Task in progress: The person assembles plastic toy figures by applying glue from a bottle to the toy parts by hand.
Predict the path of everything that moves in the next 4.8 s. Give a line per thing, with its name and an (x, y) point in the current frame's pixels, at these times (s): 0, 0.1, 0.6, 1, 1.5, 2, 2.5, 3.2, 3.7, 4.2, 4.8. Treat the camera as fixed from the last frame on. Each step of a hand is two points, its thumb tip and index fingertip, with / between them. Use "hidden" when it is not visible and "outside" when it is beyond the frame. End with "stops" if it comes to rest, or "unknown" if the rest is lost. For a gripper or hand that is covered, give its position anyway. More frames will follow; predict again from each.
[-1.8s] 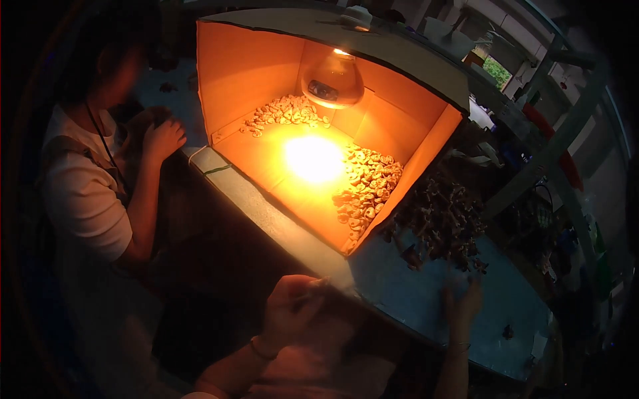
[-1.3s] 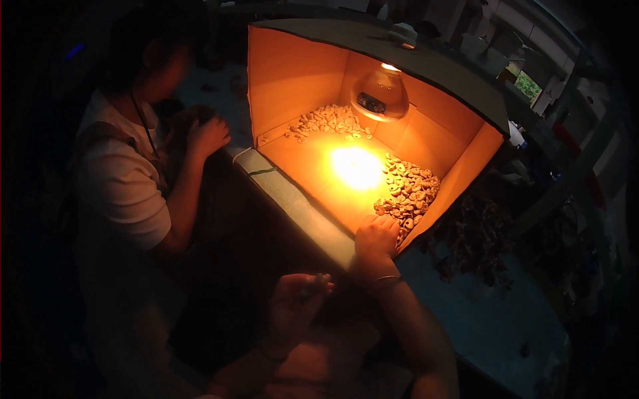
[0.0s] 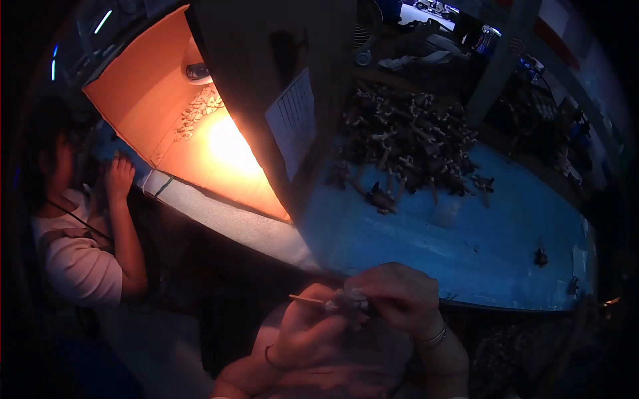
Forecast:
brown toy figure with sword: (346, 304) (368, 304) (389, 294) (387, 295) (387, 292) (406, 318) (397, 316) (392, 321) (395, 341) (386, 340) (349, 357)
small beige plastic toy part: (356, 296) (361, 297) (358, 281) (361, 276) (367, 266) (381, 282) (379, 285) (379, 292) (372, 309) (369, 312) hidden
left hand: (337, 325)/(344, 302) (342, 328)/(350, 304) (353, 303)/(342, 286) (351, 294)/(346, 280) (362, 289)/(356, 274) (363, 288)/(367, 271) (361, 293)/(366, 278) (375, 332)/(370, 273) (365, 353)/(370, 311) (356, 351)/(367, 317) (372, 353)/(376, 312)
right hand: (363, 302)/(360, 287) (370, 301)/(366, 292) (373, 304)/(377, 298) (374, 296)/(378, 283) (358, 296)/(376, 272) (368, 338)/(389, 280) (373, 339)/(380, 272) (371, 325)/(386, 281) (368, 348)/(384, 316) (363, 351)/(377, 313) (370, 345)/(386, 309)

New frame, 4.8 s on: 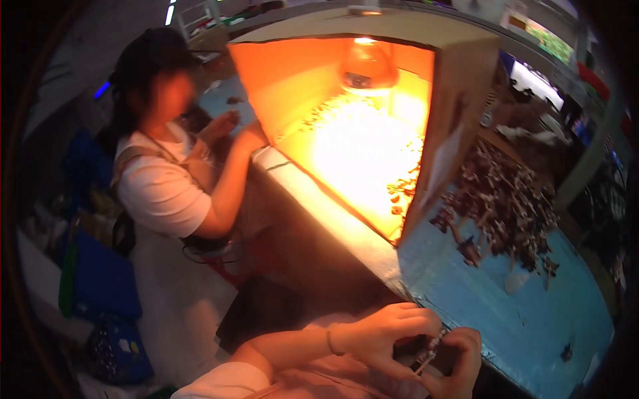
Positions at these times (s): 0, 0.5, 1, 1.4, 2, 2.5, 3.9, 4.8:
translucent glue bottle: (515, 281) (515, 281) (515, 281) (515, 281) (515, 281) (515, 281) (509, 338) (500, 365)
brown toy figure with sword: (429, 351) (419, 350) (443, 337) (485, 312) hidden hidden (574, 316) (574, 316)
brown toy figure with sword: (468, 251) (468, 251) (468, 251) (468, 251) (468, 251) (468, 251) (421, 303) (421, 311)
left hand: (415, 373)/(437, 335) (425, 369)/(439, 331) (429, 360)/(446, 312) (430, 361)/(450, 291) (380, 327)/(388, 321) (395, 326)/(402, 320) (417, 306)/(420, 292) (408, 309)/(406, 305)
right hand: (413, 366)/(445, 337) (412, 362)/(446, 327) (425, 352)/(458, 312) (433, 349)/(451, 309) (445, 371)/(444, 362) (417, 358)/(419, 355) (496, 348)/(506, 335) outside/(494, 367)

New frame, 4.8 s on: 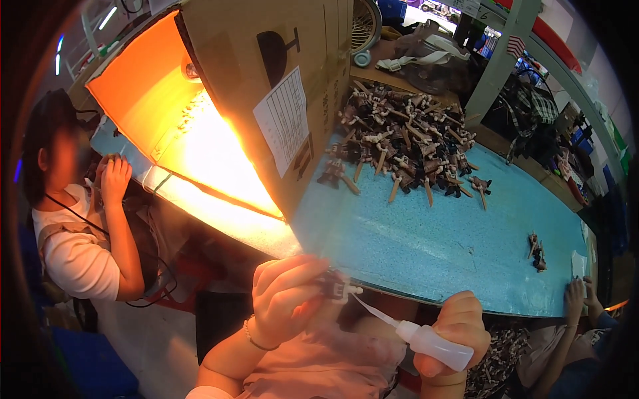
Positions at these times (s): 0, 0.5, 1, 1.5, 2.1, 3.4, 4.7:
translucent glue bottle: (437, 345) (435, 344) (434, 351) (434, 349) (444, 345) (453, 342) (451, 338)
right hand: (404, 383)/(443, 331) (405, 381)/(442, 327) (405, 387)/(439, 335) (417, 384)/(443, 335) (412, 381)/(438, 331) (438, 382)/(456, 330) (422, 362)/(453, 319)

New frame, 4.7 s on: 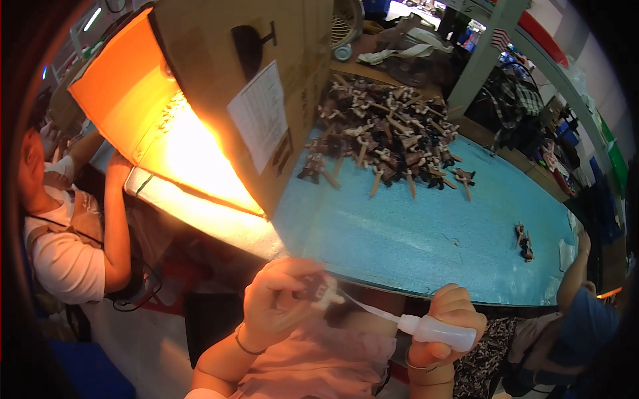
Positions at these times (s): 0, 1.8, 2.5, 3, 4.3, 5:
translucent glue bottle: (440, 332) (422, 205) stops
brown toy figure with sword: (321, 291) (179, 284) (343, 293) (365, 295) (369, 285) (379, 278)
small beige plastic toy part: hidden hidden (356, 283) (374, 287) (375, 272) (383, 263)
left hand: (323, 305)/(299, 289) (189, 287)/(178, 271) (336, 309)/(335, 289) (355, 313)/(354, 291) (361, 291)/(349, 283) (363, 290)/(361, 275)
right hand: (413, 357)/(441, 313) (207, 189)/(207, 189) (369, 287)/(368, 274) (387, 295)/(391, 286) (389, 290)/(394, 279) (374, 294)/(406, 265)

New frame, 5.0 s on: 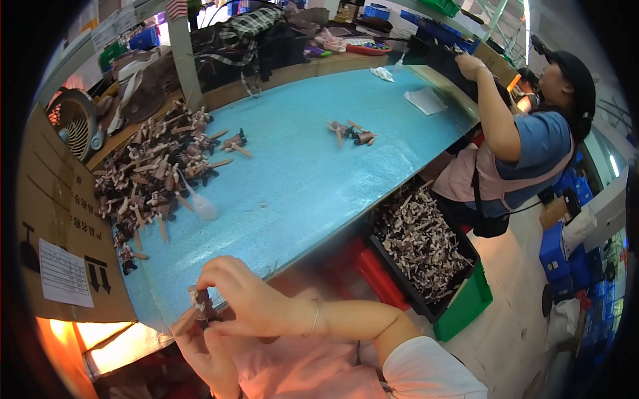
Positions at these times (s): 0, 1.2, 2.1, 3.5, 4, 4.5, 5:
brown toy figure with sword: (203, 307) (204, 312) (224, 316) (337, 130) (331, 130) (276, 187) (286, 181)
brown toy figure with sword: (128, 258) (128, 258) (128, 258) (140, 269) (156, 285) (162, 294) (163, 296)
small beige plastic toy part: (194, 293) (212, 294) (226, 301) hidden hidden hidden hidden
left hand: (203, 325)/(195, 314) (246, 329)/(197, 300) (254, 336)/(213, 299) (148, 282)/(135, 269) (161, 302)/(146, 282) (166, 310)/(151, 293) (168, 313)/(152, 295)
right hand: (214, 321)/(202, 284) (241, 334)/(217, 286) (248, 328)/(223, 294) (335, 145)/(336, 118) (323, 138)/(332, 117) (299, 186)/(290, 163) (279, 191)/(285, 167)

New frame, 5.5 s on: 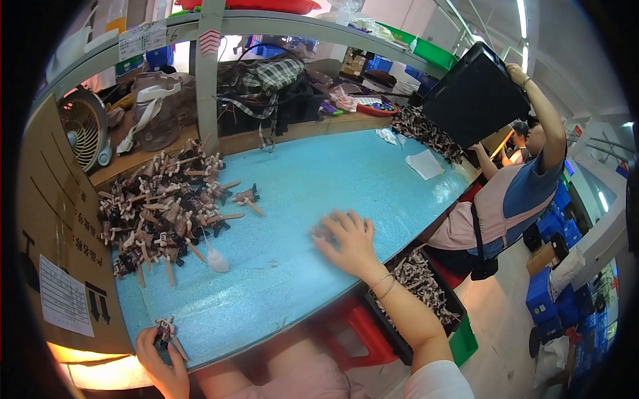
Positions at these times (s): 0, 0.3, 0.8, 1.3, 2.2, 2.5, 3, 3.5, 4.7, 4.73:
translucent glue bottle: (217, 260) (217, 260) (217, 260) (222, 259) (259, 301) (280, 320) (291, 390) (288, 387) (285, 392) (284, 392)
brown toy figure with sword: (323, 234) (323, 239) (275, 265) (263, 269) (232, 279) stops
brown toy figure with sword: (165, 333) (166, 331) (163, 336) (155, 341) (165, 360) (172, 374) (175, 386) stops
left hand: (168, 349)/(156, 332) (174, 343)/(151, 327) (174, 351)/(158, 335) (164, 345)/(156, 333) (185, 353)/(189, 332) (205, 367)/(183, 360) (210, 370)/(187, 383) (212, 371)/(188, 382) (211, 377)/(188, 375) (211, 377)/(188, 375)
right hand: (319, 244)/(326, 222) (317, 251)/(323, 232) (282, 279)/(278, 253) (228, 271)/(230, 243) (273, 298)/(265, 286) (303, 327)/(295, 293) outside/(307, 363) outside/(306, 360) outside/(300, 366) outside/(298, 367)

